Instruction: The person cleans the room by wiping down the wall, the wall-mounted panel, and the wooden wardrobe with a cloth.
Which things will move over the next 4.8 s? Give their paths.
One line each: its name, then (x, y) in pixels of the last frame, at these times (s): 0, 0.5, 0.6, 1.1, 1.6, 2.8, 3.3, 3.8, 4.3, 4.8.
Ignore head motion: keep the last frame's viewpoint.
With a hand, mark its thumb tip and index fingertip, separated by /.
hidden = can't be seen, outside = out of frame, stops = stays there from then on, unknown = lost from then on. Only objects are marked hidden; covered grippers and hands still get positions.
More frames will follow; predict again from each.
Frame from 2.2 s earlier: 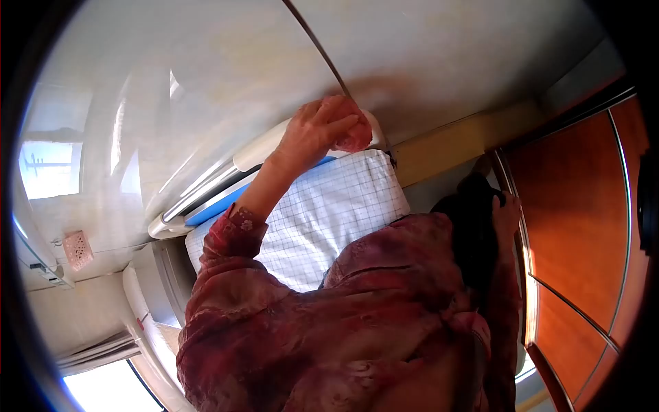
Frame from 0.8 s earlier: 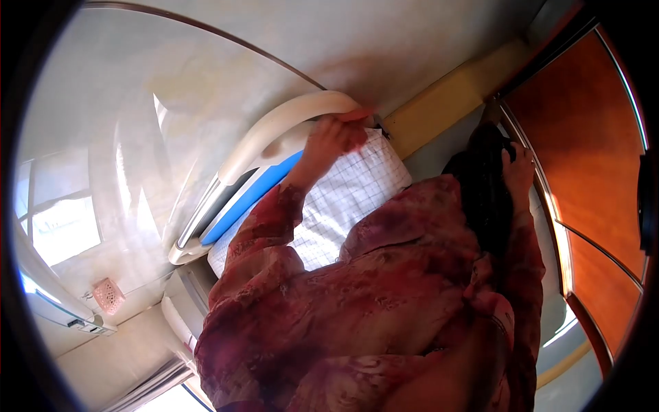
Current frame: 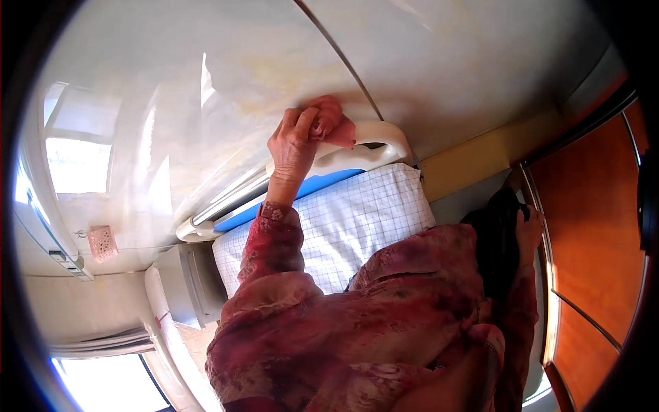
pink cleaning cloth: (328, 121) (279, 124) (283, 129) (281, 154) (235, 162) outside (501, 26) (572, 169) (580, 243) (561, 186)
left hand: (308, 126)/(313, 112) (260, 129)/(253, 118) (269, 137)/(258, 124) (267, 156)/(266, 143) (226, 167)/(214, 158) outside outside (477, 110)/(479, 103) (478, 161)/(483, 161) (540, 207)/(541, 193)
right hand: (521, 212)/(530, 206) (520, 212)/(529, 205) (521, 213)/(530, 206) (521, 213)/(530, 206) (521, 214)/(531, 207) (522, 219)/(532, 212) (521, 208)/(532, 200) (609, 181)/(600, 166) (599, 233)/(596, 233) (552, 219)/(546, 200)

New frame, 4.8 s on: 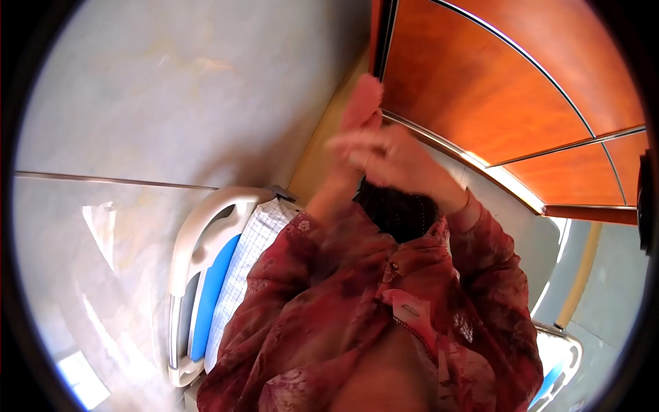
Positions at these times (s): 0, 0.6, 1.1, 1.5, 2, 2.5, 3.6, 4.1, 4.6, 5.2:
pink cleaning cloth: (362, 111) (214, 147) (210, 138) (96, 22) (221, 122) hidden hidden hidden hidden (105, 368)
left hand: (372, 140)/(369, 127) (185, 149)/(152, 133) (204, 155)/(201, 116) unknown
right hand: (350, 154)/(332, 145) (346, 204)/(330, 190) (382, 178)/(377, 171) (382, 177)/(378, 173) (388, 177)/(384, 174) (379, 177)/(376, 175) (377, 178)/(376, 172) unknown

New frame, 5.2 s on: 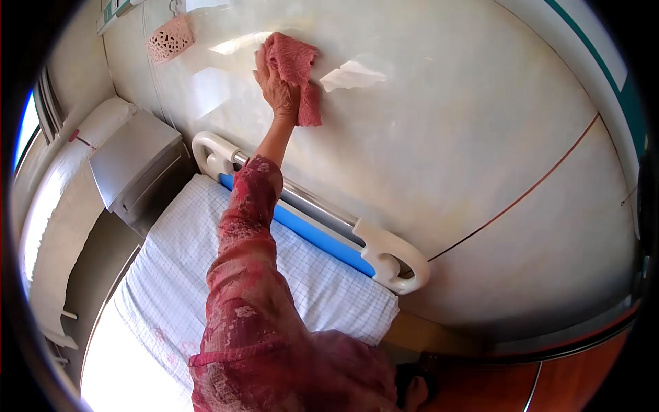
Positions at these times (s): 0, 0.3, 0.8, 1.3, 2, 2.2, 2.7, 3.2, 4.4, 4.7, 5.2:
pink cleaning cloth: (293, 72) (244, 125) (336, 129) (586, 214) (584, 276) (538, 294) (454, 282) (570, 278) (528, 289) (549, 288) (512, 291)
left hand: (293, 61)/(272, 46) (254, 111)/(245, 108) (355, 130)/(335, 110) (585, 203)/(605, 198) (588, 278)/(596, 281) (539, 296)/(547, 301) (449, 289)/(452, 291) (576, 278)/(583, 279) (529, 290)/(536, 292) (551, 287)/(559, 291) (514, 291)/(520, 295)
right hand: (413, 380)/(415, 378) (414, 384)/(417, 381) (415, 384)/(415, 381) (423, 385)/(421, 385) (433, 386)/(432, 384) stops

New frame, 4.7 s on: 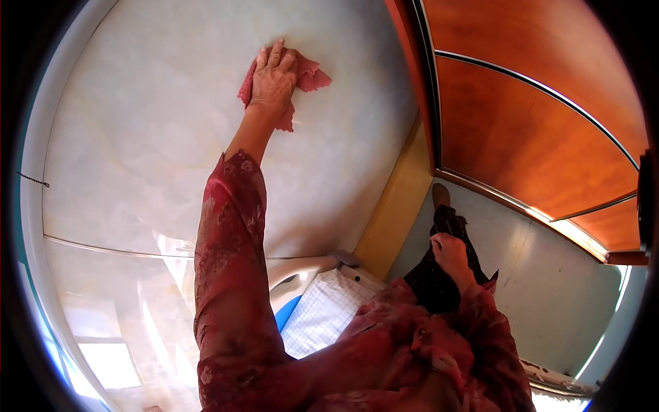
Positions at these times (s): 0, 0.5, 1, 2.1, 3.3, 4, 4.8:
pink cleaning cloth: (285, 82) (290, 153) (271, 45) (347, 210) (375, 175) (341, 235) (383, 162)
left hand: (284, 78)/(292, 57) (292, 148)/(300, 132) (273, 24)/(281, 6) (354, 216)/(363, 207) (382, 181)/(388, 173) (351, 242)/(355, 237) (384, 167)/(390, 161)
right hand: (434, 242)/(434, 240) (438, 241)/(438, 239) (430, 238)/(430, 235) (434, 227)/(434, 223) (441, 227)/(440, 220) (452, 234)/(451, 228) (477, 260)/(480, 254)

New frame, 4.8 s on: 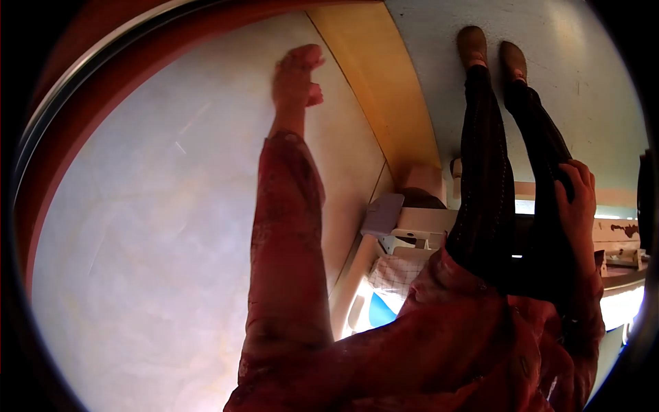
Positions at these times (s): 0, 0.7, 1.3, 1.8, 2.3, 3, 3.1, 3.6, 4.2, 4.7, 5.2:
pink cleaning cloth: (302, 72) (330, 127) (329, 96) (350, 132) (339, 103) (248, 32) (246, 27) (346, 115) (297, 77) (368, 179) (290, 91)
left hand: (311, 76)/(308, 59) (341, 128)/(341, 126) (335, 98)/(338, 86) (363, 141)/(359, 134) (355, 98)/(347, 98) (262, 23)/(258, 16) (261, 11)/outside (354, 118)/(357, 107) (322, 68)/(305, 63) (377, 172)/(375, 168) (305, 82)/(301, 81)
right hand: (563, 182)/(565, 165) (550, 173)/(551, 158) (537, 170)/(540, 158) (535, 169)/(537, 158) (533, 166)/(535, 156) (539, 165)/(540, 157) (537, 164)/(539, 155) (536, 162)/(538, 153) (547, 158)/(549, 150) stops

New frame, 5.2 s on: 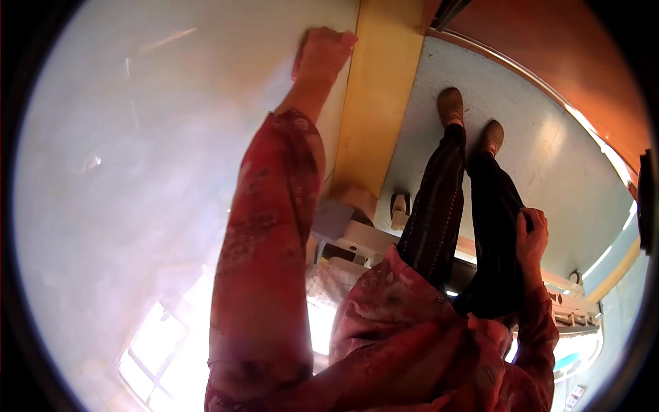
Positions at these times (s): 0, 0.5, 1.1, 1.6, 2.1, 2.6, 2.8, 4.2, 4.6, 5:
pink cleaning cloth: (321, 49) (312, 135) (312, 174) (313, 113) (340, 192) (282, 98) (289, 88) (335, 79) (325, 110) (337, 81)
left hand: (343, 51)/(338, 48) (324, 150)/(322, 144) (323, 176)/(331, 165) (331, 115)/(328, 109) (334, 186)/(333, 174) (450, 210)/(443, 181) (442, 202)/(436, 179) (414, 196)/(412, 177) (418, 196)/(415, 173) (416, 195)/(412, 180)
right hand: (522, 216)/(524, 211) (520, 215)/(522, 210) (522, 218)/(524, 213) (521, 216)/(524, 211) (332, 193)/(331, 179) (273, 132)/(277, 89) (276, 125)/(275, 89) (327, 86)/(334, 81) (320, 123)/(315, 113) (332, 89)/(334, 88)

